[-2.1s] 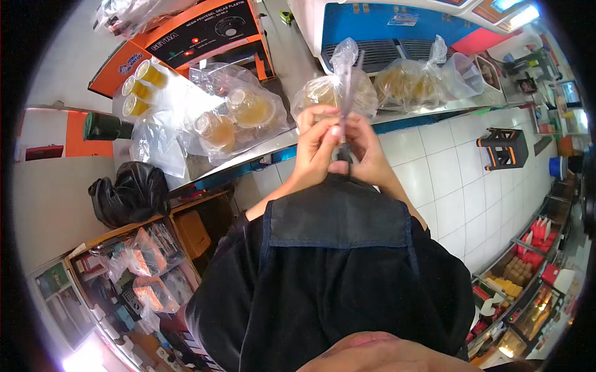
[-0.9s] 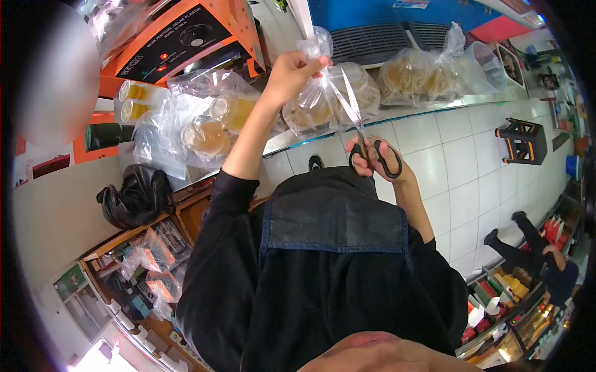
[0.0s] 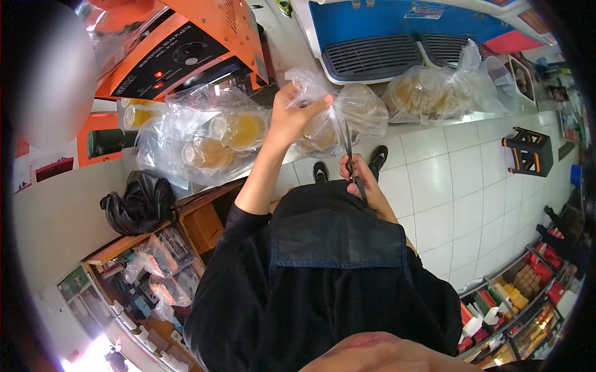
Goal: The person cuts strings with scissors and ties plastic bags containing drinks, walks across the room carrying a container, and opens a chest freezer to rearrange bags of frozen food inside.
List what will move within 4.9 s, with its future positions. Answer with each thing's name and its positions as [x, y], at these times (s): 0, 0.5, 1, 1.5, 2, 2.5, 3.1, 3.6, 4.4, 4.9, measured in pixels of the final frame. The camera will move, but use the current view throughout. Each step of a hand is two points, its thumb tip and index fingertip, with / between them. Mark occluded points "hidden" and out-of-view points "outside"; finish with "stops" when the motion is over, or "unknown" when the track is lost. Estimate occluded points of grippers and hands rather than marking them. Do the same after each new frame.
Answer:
black-handled scissors: [351, 158] [352, 157] [351, 156] [353, 146] [387, 106] [474, 163] [465, 131] [464, 132] [454, 117] [468, 110]
left hand: [331, 100]/[320, 94] [329, 98]/[320, 94] [328, 101]/[320, 100] [326, 107]/[311, 103] [332, 118]/[318, 85] [395, 80]/[383, 36] [462, 67]/[449, 65] [460, 64]/[450, 64] [454, 67]/[446, 70] [455, 67]/[445, 66]
right hand: [345, 193]/[341, 162] [344, 187]/[352, 154] [350, 183]/[342, 159] [344, 159]/[349, 162] [356, 119]/[379, 100] [462, 174]/[458, 159] [470, 141]/[450, 138] [470, 137]/[448, 141] [447, 134]/[447, 120] [459, 120]/[461, 119]

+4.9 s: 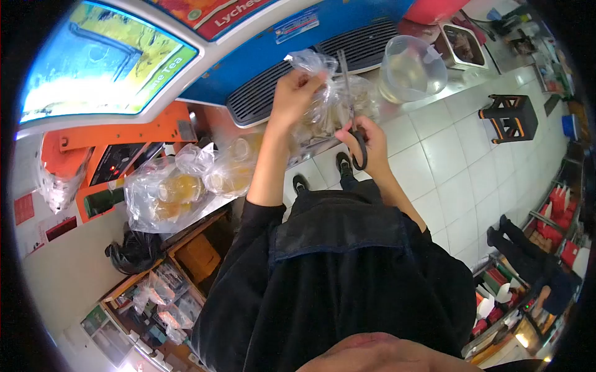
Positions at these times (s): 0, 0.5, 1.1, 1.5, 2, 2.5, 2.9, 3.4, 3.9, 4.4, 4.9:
black-handled scissors: [353, 119] [446, 102] hidden hidden hidden hidden hidden hidden hidden hidden hidden
clear plastic bag of drink cups: [333, 107] [334, 107] [331, 109] [327, 109] [315, 132] [339, 134] [333, 149] [335, 143] [299, 135] stops
bunch of black straws: hidden hidden hidden hidden hidden hidden hidden hidden [449, 151] [131, 220] [149, 201]
left hand: [326, 78]/[320, 80] [294, 78]/[290, 71] [319, 79]/[308, 71] [309, 80]/[298, 66] [280, 95]/[211, 70] [301, 130]/[263, 83] [304, 148]/[263, 91] [302, 150]/[257, 92] [279, 219]/[174, 185] [137, 239]/[136, 241] [179, 199]/[161, 179]
right hand: [338, 137]/[349, 131] [444, 109]/[453, 101] [340, 86]/[336, 65] [374, 71]/[372, 65] [346, 111]/[338, 114] [345, 139]/[337, 143] [327, 156]/[315, 159] [320, 157]/[309, 152] [369, 194]/[373, 177] [196, 219]/[187, 202] [218, 169]/[216, 123]

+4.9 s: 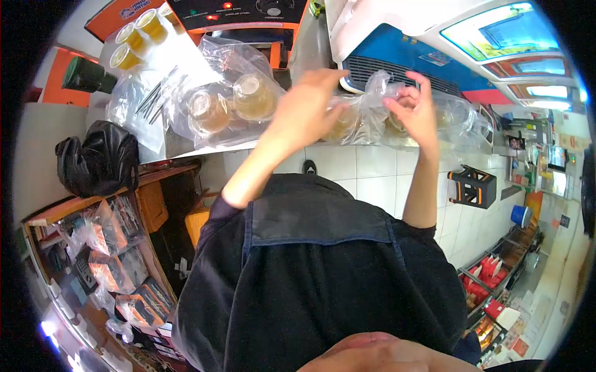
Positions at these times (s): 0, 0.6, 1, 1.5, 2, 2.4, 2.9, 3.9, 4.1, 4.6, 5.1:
clear plastic bag of drink cups: [359, 119] [366, 124] [352, 134] [363, 121] [347, 135] [364, 141] [325, 123] stops
clear plastic bag of drink cups: [228, 100] [228, 100] [228, 100] [228, 100] [228, 100] [228, 100] [228, 100] [200, 80] [160, 86] [216, 103] [221, 106]
left hand: [343, 105]/[344, 71] [354, 85]/[341, 63] [347, 98]/[315, 50] [362, 151]/[348, 96] [358, 161]/[353, 109] [355, 166]/[343, 108] [194, 145]/[132, 142] [137, 108]/[125, 87] [123, 151]/[104, 82] [184, 119]/[192, 83] [208, 95]/[210, 79]
right hand: [381, 108]/[403, 77] [448, 115]/[469, 111] [379, 119]/[374, 119] [350, 147]/[335, 141] [332, 149]/[326, 146] [342, 152]/[341, 146] [537, 169]/[527, 150] [281, 69]/[268, 51] [214, 106]/[225, 8] [258, 52]/[243, 48] [222, 94]/[220, 64]

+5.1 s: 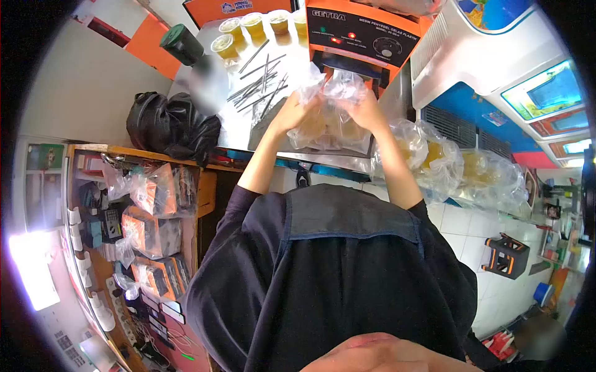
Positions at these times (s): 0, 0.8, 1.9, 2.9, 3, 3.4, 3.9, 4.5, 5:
clear plastic bag of drink cups: [328, 116] [311, 126] [306, 111] [328, 119] [329, 118] [342, 116] [323, 114] [310, 110] [313, 108]
left hand: [320, 103]/[323, 91] [340, 115]/[348, 109] [328, 93]/[343, 94] [320, 94]/[329, 86] [324, 97]/[333, 92] [333, 103]/[332, 88] [331, 93]/[341, 84] [334, 95]/[331, 90] [332, 99]/[332, 93]
right hand: [332, 107]/[334, 82] [315, 91]/[311, 78] [341, 98]/[343, 92] [331, 97]/[322, 88] [332, 95]/[330, 86] [337, 89]/[344, 96] [333, 98]/[310, 82] [335, 78]/[337, 76] [225, 105]/[225, 97]

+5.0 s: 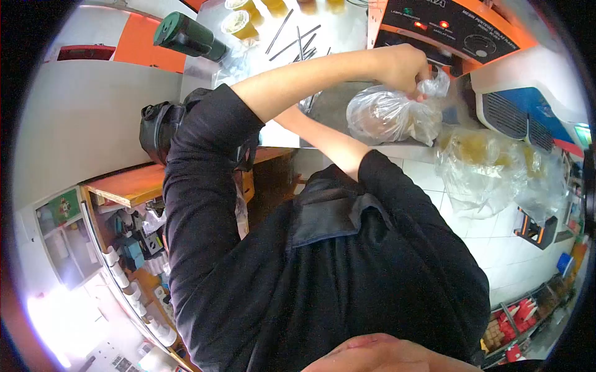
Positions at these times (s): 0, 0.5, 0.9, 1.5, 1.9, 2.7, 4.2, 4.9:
clear plastic bag of drink cups: [396, 113] [395, 111] [396, 109] [394, 113] [393, 112] [388, 112] [383, 114] [393, 117]
small white tie string: hidden hidden [331, 130] [435, 89] [426, 89] [420, 90] [415, 99] [438, 94]
left hand: [419, 104]/[415, 92] [418, 99]/[421, 93] [413, 95]/[416, 86] [414, 93]/[423, 89] [419, 88]/[426, 79] [423, 91]/[417, 87] [422, 92]/[416, 90] [419, 101]/[416, 91]
right hand: [262, 100]/[259, 89] [255, 95]/[246, 84] [338, 135]/[334, 138] [442, 92]/[439, 87] [430, 95]/[428, 87] [441, 108]/[435, 93] [422, 108]/[426, 100] [443, 92]/[446, 92]

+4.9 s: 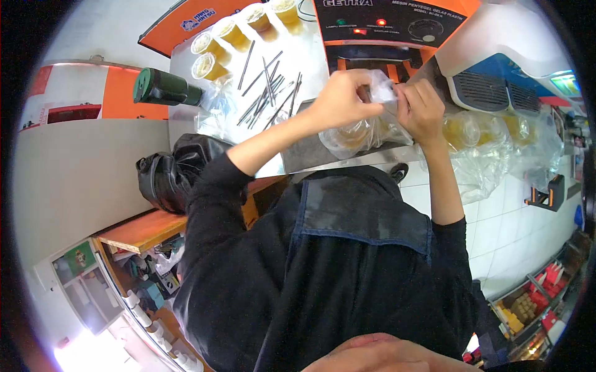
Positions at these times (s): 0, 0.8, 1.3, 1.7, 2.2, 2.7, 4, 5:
clear plastic bag of drink cups: [475, 147] [475, 147] [475, 147] [475, 147] [475, 147] [475, 147] [494, 153] [490, 157]
left hand: [378, 107]/[373, 97] [381, 96]/[375, 91] [270, 98]/[260, 94] [261, 118]/[257, 116] [257, 112]/[257, 107] [443, 191]/[481, 187] [497, 147]/[496, 122] [505, 141]/[503, 126]
right hand: [400, 90]/[402, 90] [404, 96]/[403, 101] [403, 105]/[407, 95] [425, 107]/[431, 96] [453, 136]/[460, 128] [497, 176]/[500, 150] [497, 126]/[504, 118] [513, 136]/[497, 131]

